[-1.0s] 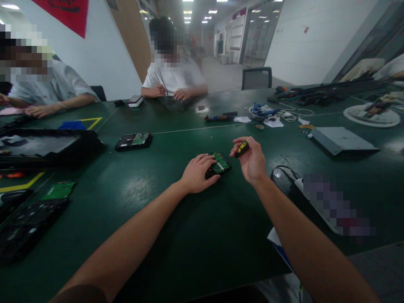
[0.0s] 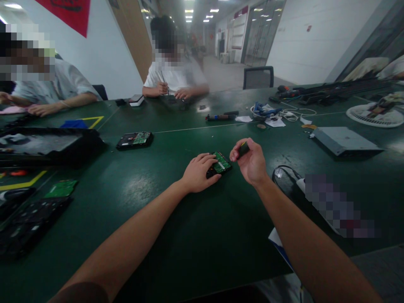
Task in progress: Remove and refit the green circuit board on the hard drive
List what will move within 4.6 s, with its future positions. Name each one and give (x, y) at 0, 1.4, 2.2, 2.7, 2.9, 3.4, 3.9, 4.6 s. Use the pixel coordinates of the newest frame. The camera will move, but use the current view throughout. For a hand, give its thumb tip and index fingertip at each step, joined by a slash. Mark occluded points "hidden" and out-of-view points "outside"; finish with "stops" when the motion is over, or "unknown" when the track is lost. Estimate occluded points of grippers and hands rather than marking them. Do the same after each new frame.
yellow and black screwdriver: (242, 151) (243, 151) (242, 151) (238, 154) (235, 154) (232, 152) (241, 148) (241, 150)
right hand: (250, 137)/(239, 148) (252, 137)/(241, 148) (249, 137)/(239, 148) (242, 142)/(233, 153) (238, 141)/(227, 146) (237, 141)/(230, 148) (255, 135)/(235, 145) (256, 135)/(234, 148)

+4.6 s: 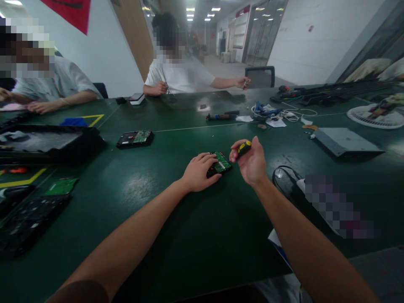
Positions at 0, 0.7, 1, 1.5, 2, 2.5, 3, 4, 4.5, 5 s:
yellow and black screwdriver: (243, 149) (242, 150) (235, 153) (240, 150) (242, 150) (237, 152) (239, 151) (240, 152) (240, 150) (244, 149)
right hand: (258, 134)/(236, 147) (255, 135)/(234, 146) (239, 141)/(229, 146) (249, 137)/(233, 144) (252, 135)/(238, 146) (243, 140)/(235, 147) (247, 138)/(233, 145) (244, 138)/(236, 146) (247, 137)/(235, 141) (254, 134)/(239, 144)

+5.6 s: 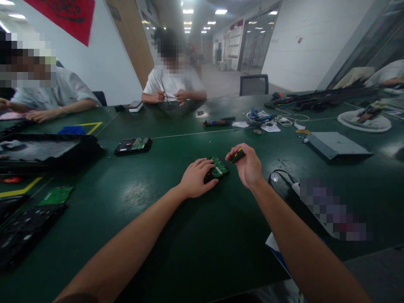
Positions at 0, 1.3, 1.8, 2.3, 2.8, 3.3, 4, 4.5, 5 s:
yellow and black screwdriver: (237, 157) (240, 154) (234, 150) (234, 146) (232, 149) (235, 148) stops
right hand: (242, 143)/(236, 151) (232, 149)/(231, 148) (229, 154)/(234, 135) (231, 153)/(237, 135) (229, 156)/(236, 137) (229, 156)/(238, 136) (229, 155)/(238, 138) (231, 155)/(240, 138) (233, 155)/(239, 140)

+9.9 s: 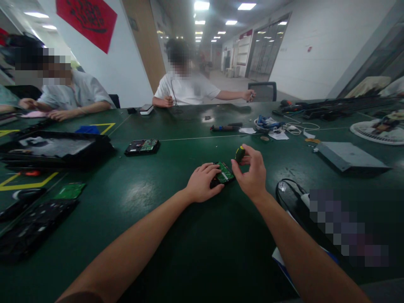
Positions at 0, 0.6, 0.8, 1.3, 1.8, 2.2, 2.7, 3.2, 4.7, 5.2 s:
yellow and black screwdriver: (239, 155) (243, 158) (255, 155) (250, 167) (245, 167) (243, 169) (240, 171) (237, 174) (241, 157) (245, 156)
right hand: (235, 161)/(242, 145) (236, 161)/(246, 145) (246, 157)/(262, 142) (248, 164)/(249, 160) (246, 166)/(245, 164) (249, 166)/(248, 167) (248, 166)/(248, 168) (231, 175)/(231, 176) (240, 163)/(240, 145) (239, 161)/(250, 142)

